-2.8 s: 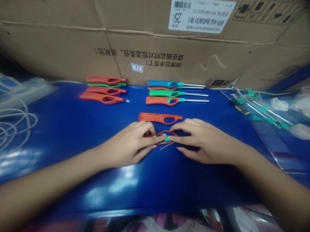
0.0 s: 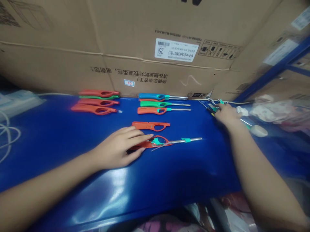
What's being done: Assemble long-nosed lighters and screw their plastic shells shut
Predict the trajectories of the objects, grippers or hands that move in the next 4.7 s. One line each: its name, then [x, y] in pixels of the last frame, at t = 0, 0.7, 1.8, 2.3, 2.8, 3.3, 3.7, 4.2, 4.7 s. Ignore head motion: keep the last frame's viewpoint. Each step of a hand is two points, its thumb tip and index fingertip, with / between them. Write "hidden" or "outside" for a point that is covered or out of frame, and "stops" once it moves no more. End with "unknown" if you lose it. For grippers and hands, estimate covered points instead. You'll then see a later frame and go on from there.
small clear fuel tank with white valve: hidden hidden hidden hidden [155, 133] [142, 137] [141, 139] [141, 143] [142, 149]
left hand: [141, 148]/[154, 138] [142, 149]/[154, 138] [142, 149]/[154, 139] [142, 149]/[154, 139] [153, 144]/[158, 134] [147, 136]/[148, 133] [147, 142]/[145, 130] [148, 147]/[148, 141] [149, 151]/[153, 142]

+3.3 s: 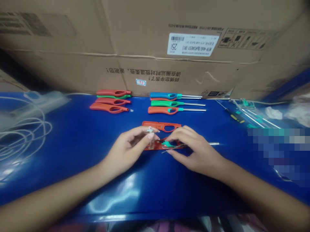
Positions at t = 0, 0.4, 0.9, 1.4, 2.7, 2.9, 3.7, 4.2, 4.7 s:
small clear fuel tank with white valve: [151, 137] [151, 140] [150, 143] [151, 149] [153, 152] stops
left hand: [156, 137]/[158, 134] [156, 143]/[155, 130] [157, 149]/[158, 142] [158, 152]/[163, 143] [160, 157]/[165, 147] stops
right hand: [169, 150]/[167, 145] [169, 150]/[166, 151] [170, 149]/[168, 149] [170, 146]/[166, 147] [171, 151]/[168, 153] [171, 151]/[168, 154] stops

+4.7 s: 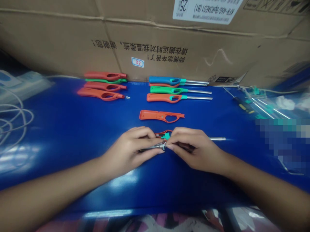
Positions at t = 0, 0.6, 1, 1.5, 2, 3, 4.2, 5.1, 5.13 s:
small clear fuel tank with white valve: [153, 147] [153, 146] [156, 144] [155, 145] [155, 144] [155, 143] [148, 142] stops
left hand: [161, 152]/[167, 143] [162, 152]/[167, 141] [159, 148]/[164, 140] [159, 148]/[161, 142] [159, 146]/[161, 142] [160, 146]/[164, 141] [149, 145]/[154, 143] [148, 146]/[150, 146] [148, 146]/[150, 146]
right hand: [171, 146]/[167, 150] [171, 143]/[168, 146] [172, 136]/[171, 141] [171, 138]/[170, 142] [171, 139]/[170, 144] [171, 136]/[170, 141] [168, 148]/[162, 132] stops

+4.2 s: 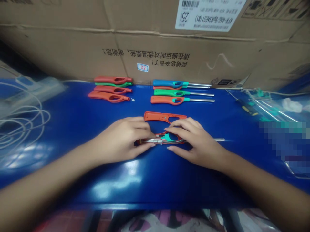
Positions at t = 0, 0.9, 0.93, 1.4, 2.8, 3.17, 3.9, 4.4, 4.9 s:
small clear fuel tank with white valve: [152, 140] [151, 140] [151, 140] [157, 142] [159, 144] [158, 144] [156, 141] [157, 139] [156, 136]
left hand: [153, 143]/[157, 141] [152, 144]/[153, 145] [152, 144]/[153, 145] [156, 146]/[159, 145] [159, 147]/[165, 146] [160, 147]/[164, 147] [158, 142]/[161, 140] [155, 140]/[158, 140] [155, 139]/[158, 131]
right hand: [171, 147]/[165, 132] [173, 145]/[165, 133] [173, 146]/[165, 133] [171, 143]/[167, 142] [173, 139]/[171, 140] [169, 146]/[168, 142] [181, 134]/[180, 136] [177, 138]/[178, 139] [189, 133]/[187, 135]

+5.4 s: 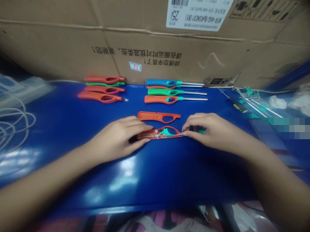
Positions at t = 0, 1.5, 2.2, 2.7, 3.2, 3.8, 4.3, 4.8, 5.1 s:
orange plastic half-shell cover: [159, 117] [168, 110] [164, 135] [160, 128] [160, 132] [160, 133] [159, 133] [160, 130] [160, 130]
left hand: [149, 140]/[155, 131] [142, 126]/[151, 113] [149, 140]/[156, 127] [147, 136]/[151, 124] [145, 139]/[147, 132] [146, 139]/[150, 131] [149, 140]/[150, 132] [148, 138]/[149, 133] [148, 137]/[152, 132]
right hand: [186, 131]/[184, 134] [183, 114]/[184, 116] [178, 124]/[171, 121] [170, 134]/[169, 124] [168, 137]/[166, 128] [169, 138]/[167, 128] [172, 137]/[169, 133] [174, 133]/[175, 129] [176, 132]/[177, 130]

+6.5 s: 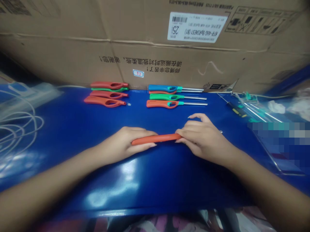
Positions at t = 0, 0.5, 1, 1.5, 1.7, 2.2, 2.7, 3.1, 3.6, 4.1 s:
orange lighter body with green trigger and metal nozzle: [161, 139] [164, 133] [164, 131] [163, 131] [165, 129] [161, 135] [153, 127] [158, 138] [158, 142] [159, 136]
orange plastic half-shell cover: [160, 137] [162, 131] [163, 129] [162, 129] [164, 127] [160, 133] [152, 127] [156, 137] [156, 141] [157, 135]
left hand: [154, 147]/[161, 139] [148, 139]/[155, 132] [148, 139]/[155, 130] [150, 138]/[153, 130] [149, 135]/[153, 129] [151, 142]/[155, 135] [148, 134]/[151, 127] [150, 143]/[156, 135] [157, 149]/[152, 153] [153, 143]/[157, 134]
right hand: [179, 138]/[177, 139] [179, 134]/[182, 132] [180, 131]/[183, 129] [182, 130]/[182, 131] [183, 126]/[183, 127] [177, 133]/[174, 132] [186, 122]/[184, 115] [179, 135]/[176, 131] [177, 144]/[174, 142] [177, 136]/[178, 136]

